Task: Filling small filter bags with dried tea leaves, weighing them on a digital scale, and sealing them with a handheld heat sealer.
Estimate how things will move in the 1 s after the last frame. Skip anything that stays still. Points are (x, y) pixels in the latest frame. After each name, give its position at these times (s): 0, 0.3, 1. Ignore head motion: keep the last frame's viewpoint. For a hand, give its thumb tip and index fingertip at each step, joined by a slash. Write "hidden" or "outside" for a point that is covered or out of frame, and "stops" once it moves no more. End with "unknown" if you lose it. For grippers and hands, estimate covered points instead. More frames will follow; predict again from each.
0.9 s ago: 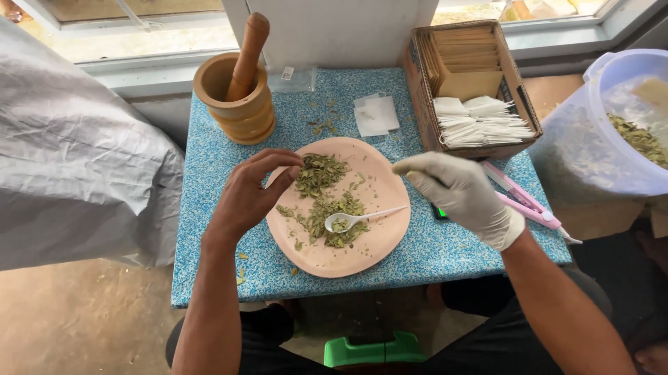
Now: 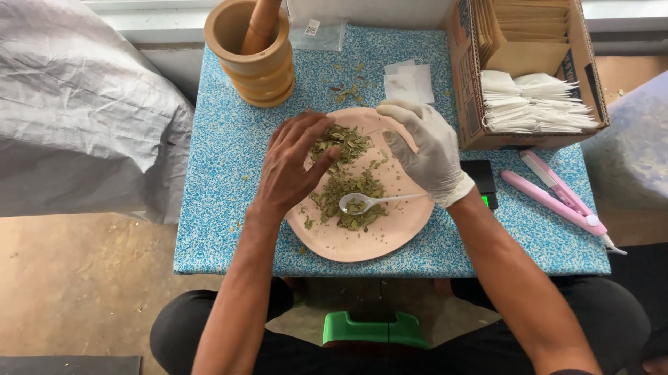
left hand: (342, 151)/(335, 119) (340, 149)/(332, 119) (325, 134)/(332, 127)
right hand: (384, 131)/(380, 110) (367, 147)/(368, 120) (361, 149)/(359, 130)

